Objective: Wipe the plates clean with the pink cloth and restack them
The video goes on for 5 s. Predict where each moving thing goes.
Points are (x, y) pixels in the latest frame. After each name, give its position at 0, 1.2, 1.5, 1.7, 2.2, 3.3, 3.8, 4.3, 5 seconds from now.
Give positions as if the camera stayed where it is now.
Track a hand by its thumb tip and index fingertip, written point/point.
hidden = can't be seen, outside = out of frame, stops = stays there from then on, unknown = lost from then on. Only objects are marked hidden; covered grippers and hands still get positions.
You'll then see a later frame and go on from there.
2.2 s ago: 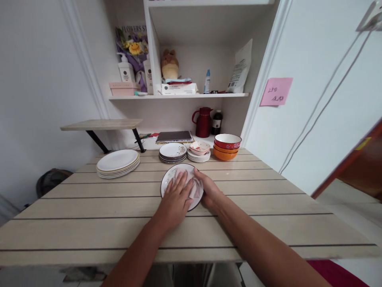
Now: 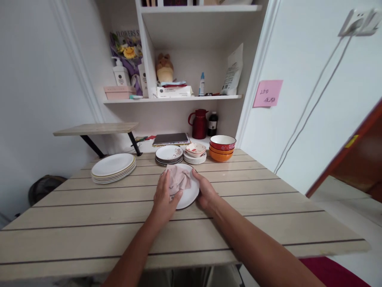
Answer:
white floral plate with dark rim: (180, 187) (185, 178) (178, 187) (173, 187) (177, 188) (182, 195) (175, 188) (187, 198) (188, 202)
pink cloth: (178, 179) (186, 180) (182, 190) (177, 191) (171, 184) (177, 176) (172, 195) (181, 181) (178, 178)
left hand: (180, 191)/(169, 171) (158, 179)/(162, 175) (169, 183)/(178, 179) (167, 183)/(174, 176) (163, 181)/(174, 177) (168, 181)/(182, 179) (161, 183)/(173, 178) (169, 184)/(185, 183) (171, 184)/(186, 184)
right hand: (190, 170)/(183, 173) (197, 171)/(188, 170) (189, 172)/(182, 176) (190, 171)/(195, 161) (172, 194)/(167, 182) (182, 181)/(178, 179) (177, 198)/(176, 197) (187, 181)/(185, 180) (182, 180)/(181, 180)

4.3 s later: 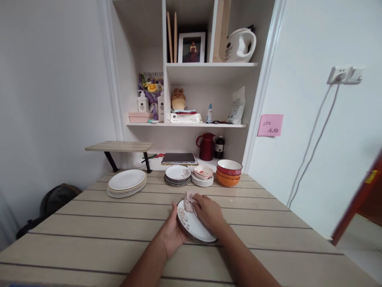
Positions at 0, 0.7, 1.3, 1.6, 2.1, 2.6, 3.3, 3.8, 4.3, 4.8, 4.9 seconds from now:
white floral plate with dark rim: (196, 220) (197, 225) (188, 216) (190, 218) (181, 210) (192, 217) (191, 215) (191, 217) (192, 219) stops
pink cloth: (190, 202) (187, 199) (186, 209) (182, 209) (190, 212) (187, 205) (183, 216) (191, 205) (184, 213) (190, 205) (191, 207)
left hand: (180, 203)/(194, 204) (181, 204)/(196, 206) (185, 213)/(187, 202) (186, 210)/(189, 205) (175, 204)/(181, 200) (183, 204)/(192, 203) (176, 201)/(190, 202) (183, 206)/(190, 202) (182, 204)/(192, 204) (186, 208)/(193, 206) (184, 207)/(192, 205)
right hand: (196, 203)/(194, 201) (192, 201)/(190, 201) (196, 215)/(190, 211) (189, 211)/(178, 201) (197, 218)/(188, 213) (193, 206)/(185, 200) (188, 218)/(178, 214) (198, 207)/(191, 201) (189, 215)/(181, 210) (198, 207)/(192, 201) (198, 210)/(192, 204)

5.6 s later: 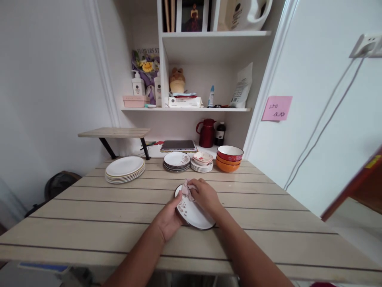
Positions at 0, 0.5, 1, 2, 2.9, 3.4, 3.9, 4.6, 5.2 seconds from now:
white floral plate with dark rim: (195, 207) (190, 204) (197, 209) (204, 219) (200, 215) (198, 213) (190, 203) (173, 188) (168, 191)
pink cloth: (188, 191) (182, 202) (192, 192) (190, 182) (184, 188) (185, 185) (190, 179) (194, 184) (200, 170)
left hand: (184, 193)/(192, 193) (179, 190)/(189, 190) (187, 197)/(193, 196) (195, 210)/(199, 202) (194, 200)/(193, 197) (190, 198)/(190, 193) (182, 193)/(182, 187) (165, 189)/(164, 181) (162, 192)/(160, 185)
right hand: (194, 190)/(189, 186) (187, 201)/(180, 197) (197, 190)/(193, 186) (196, 178)/(188, 176) (188, 186)/(185, 182) (191, 184)/(188, 180) (196, 181)/(193, 175) (182, 187)/(183, 183) (198, 179)/(198, 171)

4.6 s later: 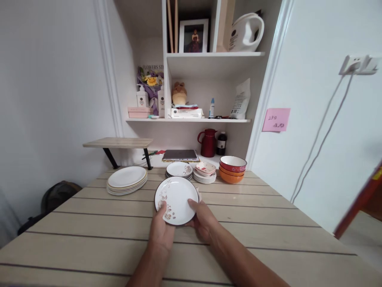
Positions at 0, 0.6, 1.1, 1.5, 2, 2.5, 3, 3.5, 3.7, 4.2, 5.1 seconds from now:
white floral plate with dark rim: (177, 201) (171, 205) (179, 205) (182, 206) (185, 208) (173, 198) (182, 201) (184, 202) (177, 200) (196, 213) (180, 206)
pink cloth: (198, 197) (204, 182) (191, 193) (192, 197) (197, 201) (197, 203) (207, 186) (203, 197) (196, 200) (209, 198) (199, 199)
left hand: (168, 202)/(167, 193) (165, 205)/(163, 197) (171, 203)/(172, 194) (175, 203)/(176, 194) (176, 203)/(178, 195) (167, 201)/(164, 191) (175, 204)/(174, 193) (177, 204)/(175, 192) (172, 203)/(170, 193) (185, 210)/(184, 200) (173, 204)/(177, 198)
right hand: (186, 200)/(187, 195) (203, 192)/(202, 183) (198, 197)/(198, 195) (203, 202)/(193, 184) (198, 197)/(199, 198) (193, 194)/(192, 195) (210, 186)/(214, 186) (196, 194)/(195, 189) (190, 195)/(189, 192) (203, 202)/(202, 193) (192, 197)/(190, 194)

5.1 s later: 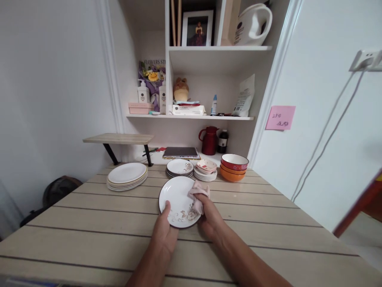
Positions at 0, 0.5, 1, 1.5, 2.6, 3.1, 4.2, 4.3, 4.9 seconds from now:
white floral plate with dark rim: (180, 203) (199, 219) (202, 230) (199, 219) (189, 211) (191, 214) stops
pink cloth: (199, 196) (211, 196) (206, 200) (210, 192) (218, 187) (193, 200) (199, 211) (207, 222) (197, 213)
left hand: (173, 200)/(177, 195) (183, 203)/(190, 200) (191, 210)/(193, 205) (186, 204)/(185, 197) (178, 203)/(177, 198) (183, 205)/(181, 197) (181, 205)/(180, 197) (181, 204)/(180, 198) (179, 203)/(181, 198)
right hand: (192, 194)/(191, 190) (205, 200)/(202, 190) (203, 206)/(201, 198) (205, 196)/(200, 185) (216, 182)/(221, 171) (194, 210)/(189, 193) (203, 210)/(196, 204) (206, 218)/(198, 213) (205, 212)/(199, 205)

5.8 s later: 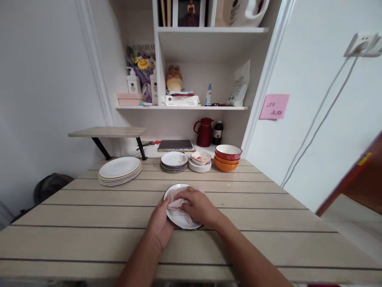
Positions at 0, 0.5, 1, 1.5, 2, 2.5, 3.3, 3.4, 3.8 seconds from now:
pink cloth: (177, 203) (188, 205) (186, 193) (177, 195) (187, 203) (185, 195) (176, 201) (178, 200) (190, 201)
right hand: (184, 206)/(174, 201) (193, 206)/(184, 198) (197, 197)/(184, 193) (185, 197)/(173, 195) (198, 207)/(185, 208) (193, 198)/(184, 191) (176, 203)/(171, 196) (177, 200)/(174, 194) (191, 201)/(190, 193)

